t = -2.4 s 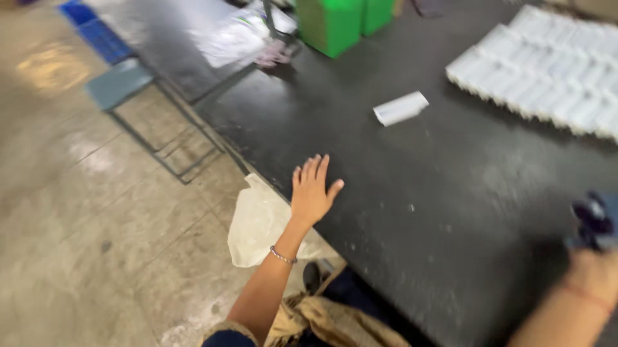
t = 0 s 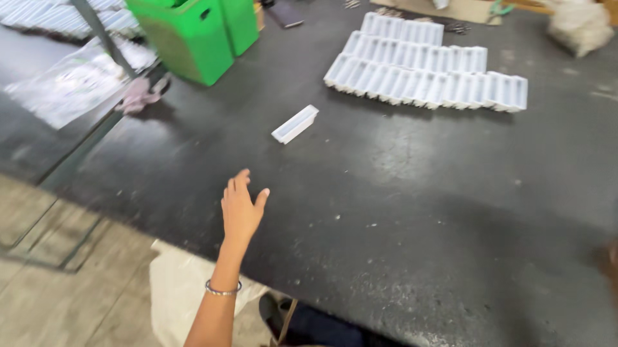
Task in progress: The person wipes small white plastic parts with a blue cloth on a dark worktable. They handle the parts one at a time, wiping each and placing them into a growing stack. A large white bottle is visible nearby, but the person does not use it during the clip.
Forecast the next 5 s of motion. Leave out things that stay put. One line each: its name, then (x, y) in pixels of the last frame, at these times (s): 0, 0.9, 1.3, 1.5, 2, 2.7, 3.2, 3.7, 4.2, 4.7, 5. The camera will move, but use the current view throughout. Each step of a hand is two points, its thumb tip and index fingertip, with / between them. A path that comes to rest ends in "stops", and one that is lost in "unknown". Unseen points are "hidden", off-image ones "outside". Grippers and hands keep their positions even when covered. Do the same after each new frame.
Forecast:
small white plastic part: (295, 124) (292, 74) (330, 29) (330, 29) (330, 29) (330, 29) hidden hidden hidden hidden hidden
left hand: (266, 192)/(247, 171) (288, 74)/(280, 68) (329, 42)/(306, 19) (322, 54)/(301, 32) (239, 190)/(218, 166) (248, 199)/(215, 175) (133, 210)/(163, 182) (137, 212)/(167, 183) (143, 204)/(177, 179) (131, 209)/(169, 177) (129, 210)/(162, 186)
right hand: (548, 235)/(578, 212) (347, 152)/(349, 147) (350, 154)/(351, 151) (350, 155)/(351, 152) (352, 152)/(351, 150) (327, 97)/(332, 53) (282, 194)/(278, 182) (237, 272)/(233, 250) (214, 339)/(202, 328) (203, 282)/(184, 248) (219, 275)/(206, 264)

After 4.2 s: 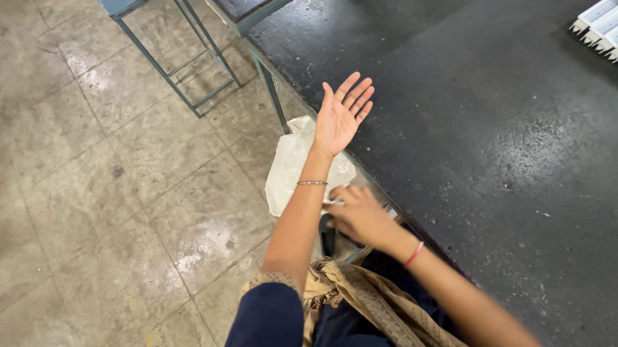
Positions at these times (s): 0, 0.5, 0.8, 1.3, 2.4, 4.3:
blue denim cloth: outside outside outside (603, 234) outside outside
left hand: (324, 78)/(360, 67) (314, 77)/(355, 61) (311, 78)/(348, 67) (375, 110)/(375, 116) (385, 114)/(379, 120) (396, 118)/(385, 123)
right hand: (330, 225)/(325, 211) (338, 175)/(336, 136) (363, 176)/(357, 161) outside (614, 236)/outside outside

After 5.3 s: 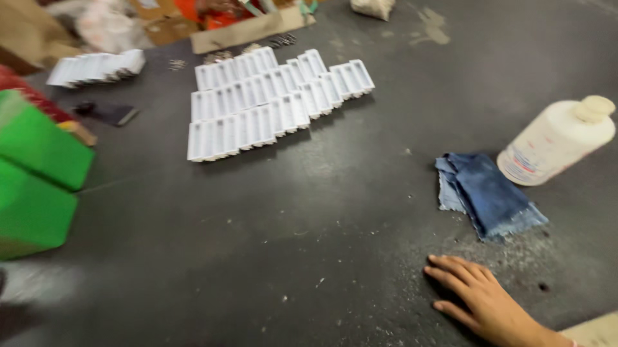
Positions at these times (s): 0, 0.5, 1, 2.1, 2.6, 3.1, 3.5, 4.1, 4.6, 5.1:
right hand: (437, 307)/(425, 269) (457, 303)/(448, 280) (417, 293)/(437, 266) (388, 288)/(415, 271) (387, 287)/(414, 275) (389, 290)/(415, 272) (395, 288)/(421, 272) unknown

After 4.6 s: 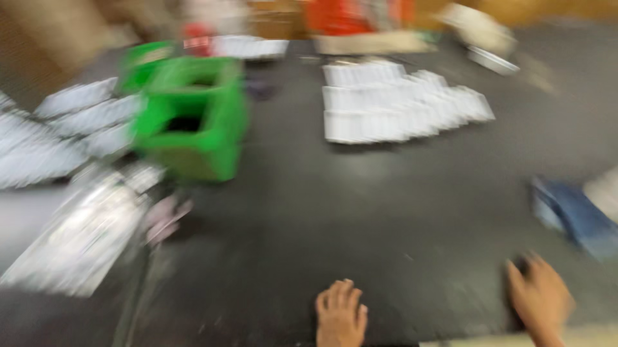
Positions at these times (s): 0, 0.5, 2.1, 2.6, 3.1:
left hand: (364, 306)/(356, 289) (346, 306)/(338, 290) (358, 308)/(352, 289) (362, 306)/(358, 294) outside

